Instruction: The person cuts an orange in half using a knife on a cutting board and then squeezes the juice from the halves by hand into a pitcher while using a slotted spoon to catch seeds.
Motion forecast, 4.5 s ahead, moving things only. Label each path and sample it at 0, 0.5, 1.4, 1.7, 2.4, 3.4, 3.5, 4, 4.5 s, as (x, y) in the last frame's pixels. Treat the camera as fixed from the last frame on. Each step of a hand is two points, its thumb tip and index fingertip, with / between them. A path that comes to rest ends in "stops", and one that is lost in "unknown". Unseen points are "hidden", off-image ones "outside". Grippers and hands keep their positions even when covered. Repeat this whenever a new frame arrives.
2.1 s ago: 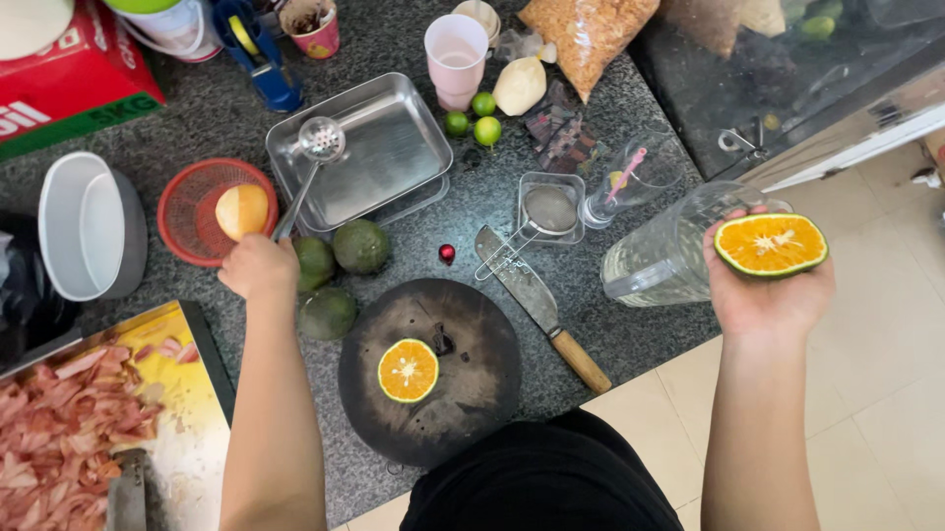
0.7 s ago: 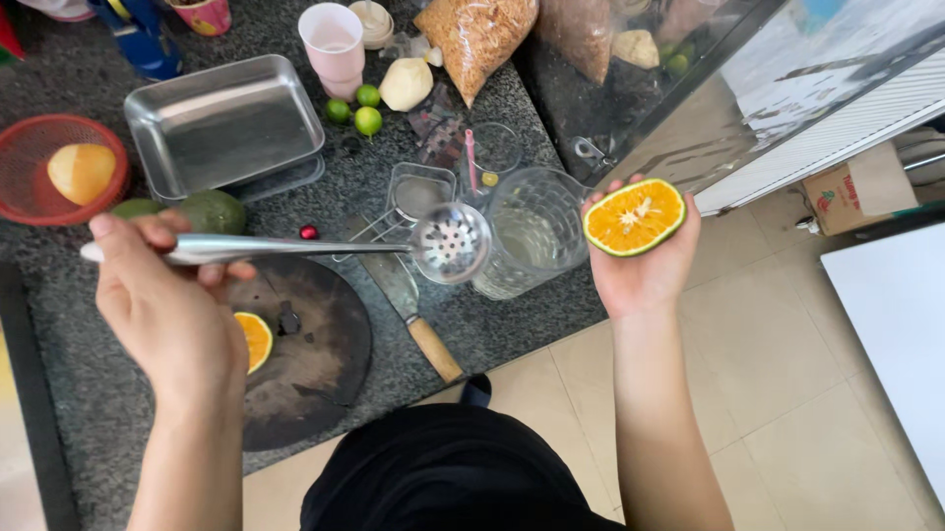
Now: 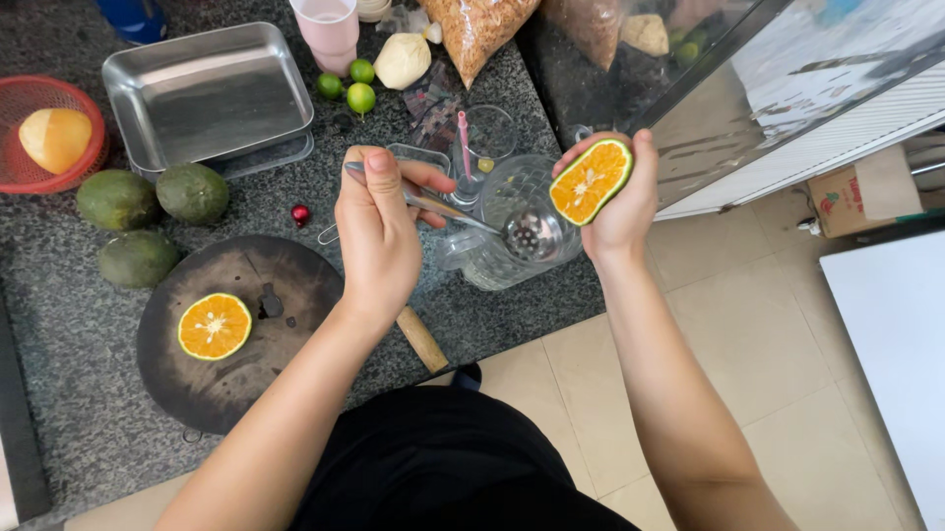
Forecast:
green-skinned orange half: (591, 181) (584, 188) (581, 188) (581, 187) (581, 181) (585, 178) (580, 172) (579, 156) (564, 162)
left hand: (378, 155)/(404, 172) (407, 173)/(388, 181) (403, 192)/(381, 199) (405, 195)/(383, 204) (433, 195)/(409, 211) (442, 200)/(419, 215) (443, 201)/(420, 216) (428, 195)/(404, 208) (426, 194)/(400, 206)
right hand: (649, 135)/(589, 149) (644, 144)/(580, 156) (646, 141)/(578, 162) (643, 141)/(580, 164) (625, 137)/(578, 167) (623, 138)/(583, 171) (621, 134)/(575, 167) (588, 148)/(598, 118) (555, 175)/(584, 125)

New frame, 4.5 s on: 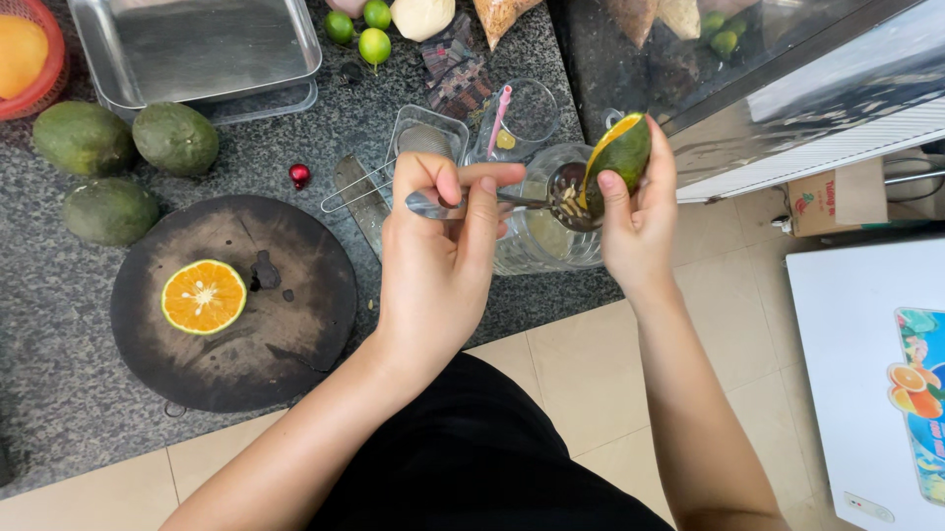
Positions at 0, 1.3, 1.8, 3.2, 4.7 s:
green-skinned orange half: (617, 156) (617, 167) (628, 175) (609, 180) (623, 172)
right hand: (606, 170)/(647, 119) (631, 147)/(615, 158) (663, 152)/(630, 127) (603, 165)/(608, 172) (611, 192)/(627, 142)

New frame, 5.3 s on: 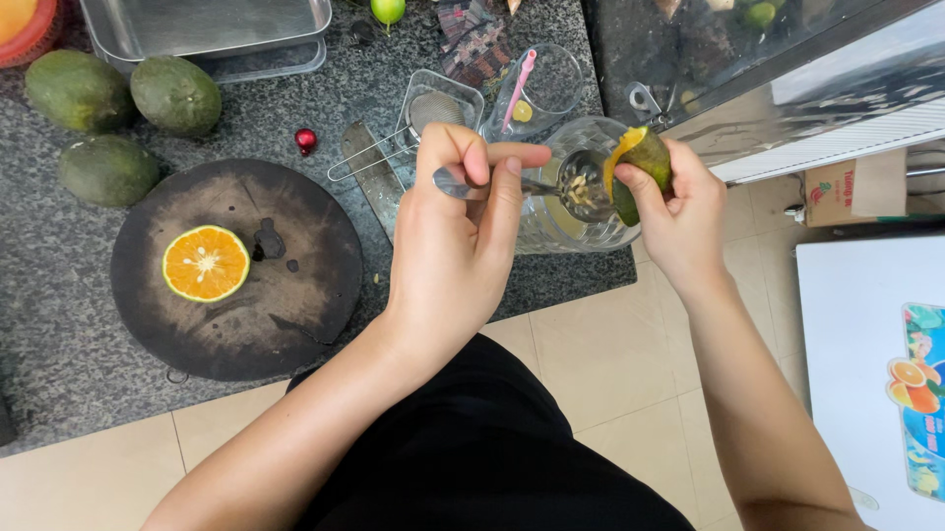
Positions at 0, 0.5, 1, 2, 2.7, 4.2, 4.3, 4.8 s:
right hand: (622, 168)/(632, 145) (624, 142)/(630, 164) (655, 154)/(651, 143) (647, 181)/(647, 124) (615, 149)/(626, 153) (624, 212)/(691, 122) (621, 209)/(690, 116) (621, 189)/(641, 133)

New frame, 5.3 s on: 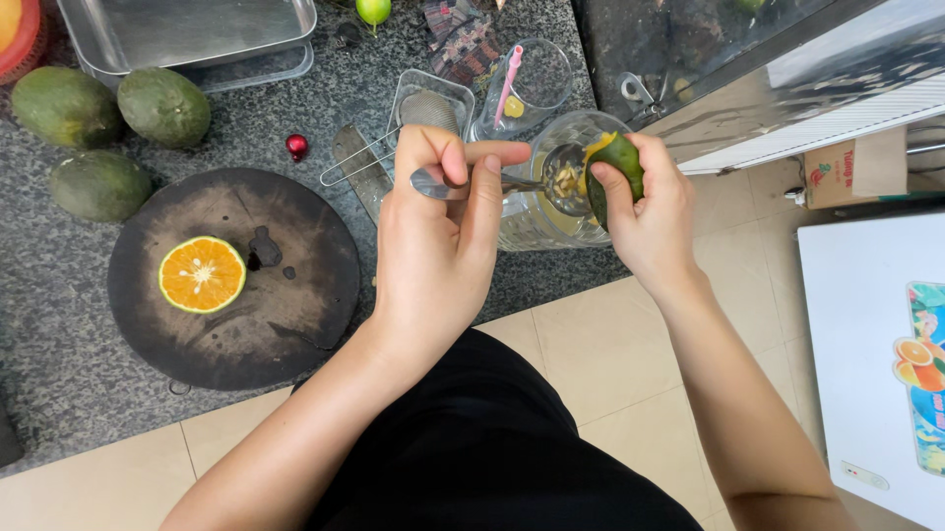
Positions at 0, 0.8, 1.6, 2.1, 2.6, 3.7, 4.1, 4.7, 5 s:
green-skinned orange half: (614, 171) (628, 169) (644, 182) (644, 188) (642, 178) (655, 193) (649, 182) (642, 179) (646, 172)
slotted metal spoon: (514, 184) (519, 190) (549, 170) (561, 164) (548, 169) (538, 194) stops
left hand: (489, 159)/(456, 174) (493, 164)/(459, 179) (518, 151)/(484, 149) (528, 140)/(497, 134) (518, 150)/(486, 152) (517, 168)/(485, 174) stops
right hand: (601, 161)/(618, 141) (650, 133)/(622, 154) (618, 193)/(679, 146) (632, 176)/(646, 162) (630, 159)/(638, 162) (664, 165)/(657, 174) (655, 147)/(648, 181) (647, 147)/(642, 180) (666, 133)/(647, 160)

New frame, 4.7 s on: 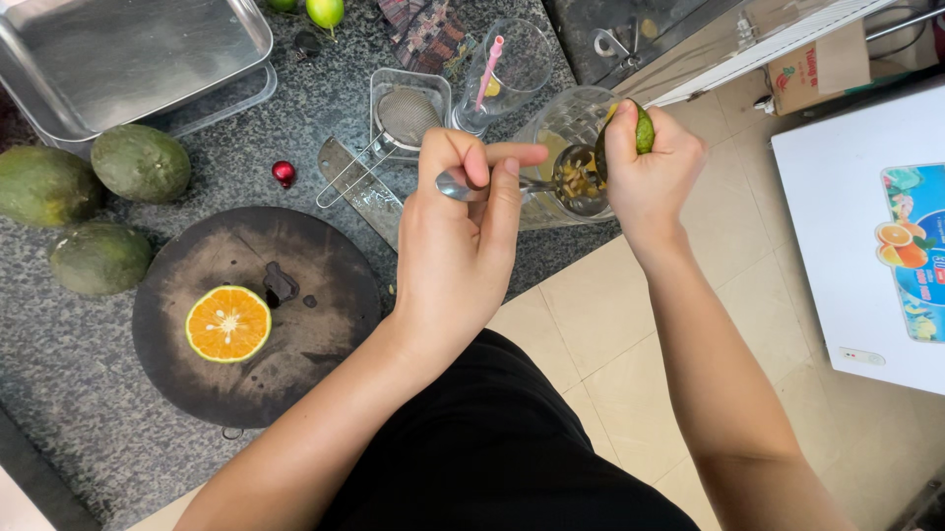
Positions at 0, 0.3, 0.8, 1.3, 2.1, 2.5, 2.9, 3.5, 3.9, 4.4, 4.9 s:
green-skinned orange half: (626, 137) (629, 129) (660, 131) (672, 140) (659, 141) (650, 133) (634, 135) (623, 134) (616, 141) (591, 189) (579, 167)
slotted metal spoon: (530, 184) (530, 186) (536, 193) (537, 191) (538, 204) (532, 206) (527, 205) (529, 200) (533, 193) (559, 171) (561, 158)
left hand: (506, 160)/(476, 177) (507, 164)/(477, 177) (497, 193)/(469, 217) (493, 198)/(467, 219) (491, 205)/(467, 223) (491, 205)/(469, 224) (493, 203)/(472, 222) (499, 193)/(474, 218) (502, 190)/(478, 211) (527, 169)/(508, 174) (583, 165)/(563, 151)
right hand: (627, 103)/(625, 138) (645, 86)/(627, 116) (687, 117)/(672, 106) (694, 128)/(683, 124) (684, 128)/(664, 106) (659, 115)/(655, 104) (607, 124)/(629, 106) (612, 103)/(622, 130) (660, 96)/(627, 134) (561, 179)/(579, 134) (544, 173)/(552, 148)

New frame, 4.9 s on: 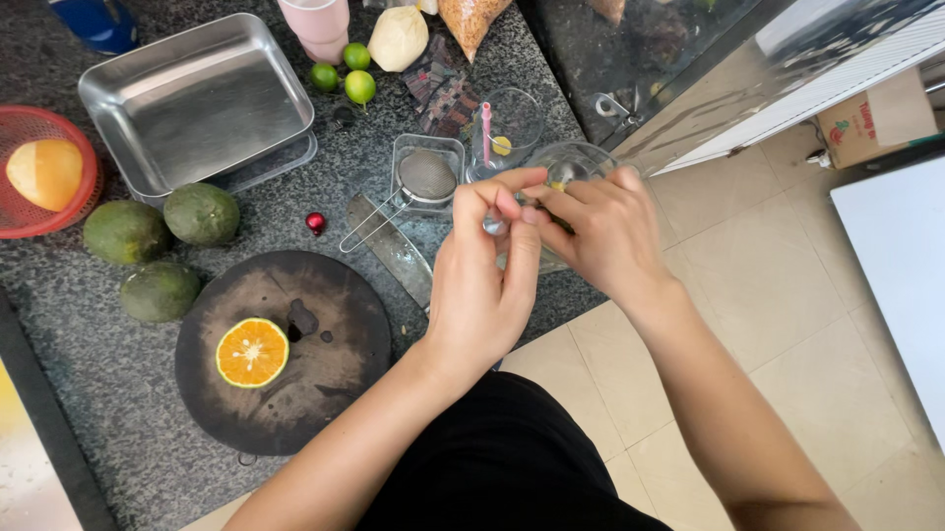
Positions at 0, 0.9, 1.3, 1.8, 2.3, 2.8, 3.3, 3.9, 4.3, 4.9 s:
green-skinned orange half: (561, 211) (538, 200) (541, 200) (546, 201) (537, 205) (598, 202) (638, 174) (635, 173) (641, 176) (633, 177)
slotted metal spoon: (532, 204) (541, 186) (542, 184) (543, 181) (537, 182) (526, 190) (380, 221) (416, 210) (382, 184) (476, 246)
small mesh strainer with wire handle: (413, 186) (416, 162) (417, 173) (327, 159) (339, 154) stops
left hand: (535, 209)/(514, 198) (392, 225)/(382, 193) (391, 233)/(384, 189) (318, 198)/(332, 201) (488, 220)/(473, 165) (499, 174)/(519, 181) (302, 242)/(332, 240) (387, 275)/(411, 252) (381, 245)/(394, 226) (419, 293)/(446, 273)
right hand: (529, 217)/(535, 195) (534, 197)/(546, 207) (532, 196)/(541, 196) (538, 190)/(542, 195) (529, 199)/(538, 199) (580, 182)/(594, 161) (704, 129)/(644, 153) (689, 140)/(643, 165) (696, 145)/(650, 167) (663, 145)/(626, 143)

